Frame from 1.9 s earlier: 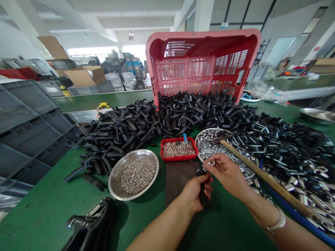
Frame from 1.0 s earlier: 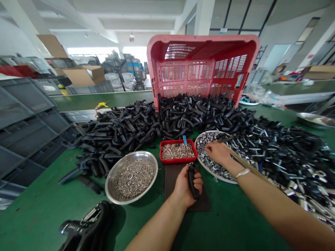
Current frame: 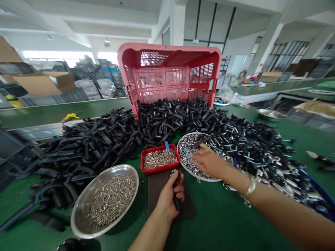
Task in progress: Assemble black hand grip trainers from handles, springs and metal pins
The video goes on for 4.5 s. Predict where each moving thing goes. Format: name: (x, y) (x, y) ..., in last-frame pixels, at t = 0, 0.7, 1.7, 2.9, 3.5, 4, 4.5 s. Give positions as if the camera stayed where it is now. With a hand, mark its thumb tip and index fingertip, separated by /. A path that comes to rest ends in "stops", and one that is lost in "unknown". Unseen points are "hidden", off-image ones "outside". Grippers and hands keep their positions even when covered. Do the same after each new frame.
black grip handle with adjuster slot: (176, 197) (177, 193) (167, 197) (167, 189) (166, 188) (161, 180) (158, 188)
metal spring with adjusting screw: hidden (203, 146) (169, 167) (165, 168) (171, 176) (176, 183) (176, 182)
left hand: (176, 172)/(179, 174) (173, 170)/(179, 174) (168, 179)/(174, 181) (174, 170)/(172, 174) (180, 198)/(179, 189) (164, 182)/(159, 174) (162, 161)/(162, 160)
right hand: (195, 161)/(193, 158) (210, 150)/(210, 148) (180, 189)/(176, 181) (177, 169)/(179, 175) (176, 192)/(172, 184) (196, 174)/(197, 171) (209, 166)/(209, 161)

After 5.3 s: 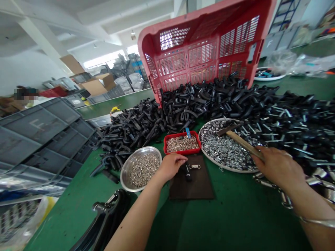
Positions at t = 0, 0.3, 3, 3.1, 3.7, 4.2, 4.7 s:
black grip handle with adjuster slot: (182, 169) (182, 169) (190, 160) (196, 165) (191, 174) (190, 177) (194, 171)
metal spring with adjusting screw: (195, 167) (195, 167) (200, 156) (201, 156) (198, 157) (198, 157) (201, 152)
curved black grip handle: hidden hidden hidden hidden (161, 126) (164, 132) (186, 151)
wooden-handled hammer: (256, 153) (258, 154) (271, 156) stops
left hand: (185, 161)/(188, 160) (184, 162)/(186, 163) (204, 179)/(185, 160) (207, 179)/(189, 160) (162, 130)/(158, 130) (163, 136)/(164, 133) (184, 145)/(190, 147)

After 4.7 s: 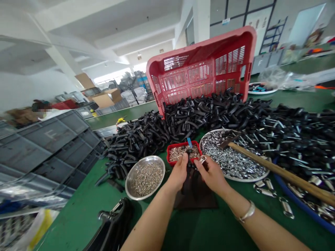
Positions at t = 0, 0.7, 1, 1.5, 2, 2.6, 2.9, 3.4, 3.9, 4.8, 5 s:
black grip handle with adjuster slot: (196, 178) (194, 182) (194, 181) (200, 188) (195, 185) (190, 185) (183, 187) stops
metal spring with adjusting screw: (202, 160) (200, 163) (196, 167) (199, 170) (196, 178) stops
curved black grip handle: (188, 159) (182, 158) (187, 166) (191, 167) (189, 173) (190, 172) (186, 174) stops
metal pin: hidden hidden hidden hidden hidden hidden (185, 149) (185, 150) (182, 153) (182, 173) (185, 173)
metal pin: hidden hidden hidden hidden hidden hidden hidden (188, 150) (185, 152) (201, 169) (197, 171)
left hand: (186, 154)/(191, 156) (183, 159)/(186, 160) (184, 164)/(190, 171) (192, 168)/(194, 172) (208, 192)/(186, 165) (202, 200)/(191, 165) (185, 164)/(181, 157) (186, 151)/(186, 152) (184, 149)/(181, 153) (179, 170)/(182, 168) (183, 172)/(185, 170)
right hand: (198, 161)/(199, 163) (193, 166)/(194, 165) (192, 170)/(194, 170) (193, 169)/(195, 175) (192, 166)/(188, 174) (181, 152)/(182, 148) (186, 151)/(186, 151) (185, 150)/(186, 151) (187, 154)/(183, 152) (205, 172)/(200, 170) (199, 170)/(198, 171)

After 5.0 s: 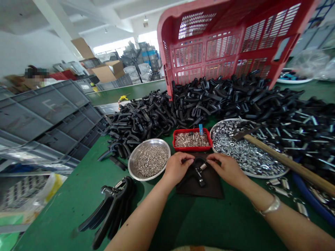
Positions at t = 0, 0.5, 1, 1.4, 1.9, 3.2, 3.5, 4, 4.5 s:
black grip handle with adjuster slot: (191, 174) (192, 174) (197, 175) (196, 176) (192, 176) (191, 172) (193, 169) (192, 166) (192, 166)
curved black grip handle: (196, 162) (198, 162) (199, 163) (200, 163) (194, 166) (199, 177) (198, 177) (195, 175) (191, 174)
small blue-handled tool: (201, 129) (201, 129) (201, 129) (201, 129) (201, 129) (201, 129) (201, 129) (197, 129) (206, 150)
left hand: (192, 160)/(194, 158) (194, 162)/(194, 162) (197, 165)/(193, 167) (208, 190)/(196, 164) (204, 194)/(195, 158) (198, 157)/(196, 170) (193, 157)/(186, 158) (191, 159)/(186, 153) (189, 159)/(185, 153)
right hand: (210, 160)/(207, 160) (213, 162)/(210, 164) (215, 170)/(206, 162) (218, 170)/(209, 161) (270, 157)/(273, 154) (209, 166)/(203, 163) (205, 163)/(204, 164) (199, 133)/(199, 131) (201, 156)/(204, 154)

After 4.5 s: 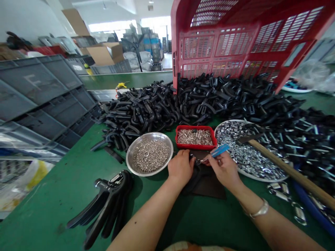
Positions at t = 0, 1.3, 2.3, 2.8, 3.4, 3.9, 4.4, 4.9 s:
black grip handle with adjuster slot: (196, 165) (195, 164) (194, 163) (185, 166) (185, 166) (185, 166) (196, 165) (195, 166)
curved black grip handle: (199, 174) (198, 175) (195, 177) (191, 185) (191, 185) (191, 185) (198, 177) (196, 179)
small blue-handled tool: (220, 151) (223, 151) (220, 138) (208, 122) (208, 125) stops
small metal pin cap: hidden hidden hidden hidden (155, 148) (178, 150) (195, 161) (194, 161)
small metal pin cap: hidden hidden hidden hidden (160, 147) (202, 149) (209, 158) (207, 162)
left hand: (193, 157)/(188, 151) (193, 157)/(188, 151) (193, 157)/(190, 150) (163, 160)/(161, 159) (155, 150)/(155, 151) (177, 152)/(178, 152) (193, 161)/(192, 159) (193, 161)/(193, 160)
right hand: (208, 156)/(210, 153) (209, 157)/(212, 154) (204, 143)/(205, 138) (192, 134)/(193, 133) (161, 150)/(162, 150) (201, 151)/(200, 152) (209, 158)/(208, 159) (209, 162)/(209, 163)

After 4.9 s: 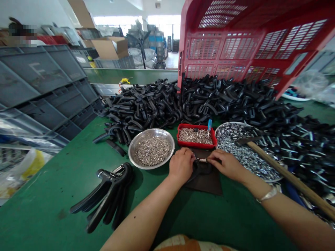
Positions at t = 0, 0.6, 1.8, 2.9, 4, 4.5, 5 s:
curved black grip handle: (198, 172) (200, 172) (198, 172) (211, 170) (216, 169) (222, 172) (221, 172)
small metal pin cap: (207, 160) (199, 157) (205, 162) hidden hidden hidden hidden
left hand: (194, 158)/(194, 157) (201, 154)/(195, 160) (195, 154)/(195, 158) (197, 160)/(203, 149) (199, 163)/(210, 151) (197, 166)/(212, 156) (197, 163)/(206, 150)
right hand: (209, 160)/(208, 161) (200, 158)/(199, 158) (206, 162)/(206, 163) (211, 167)/(210, 167) stops

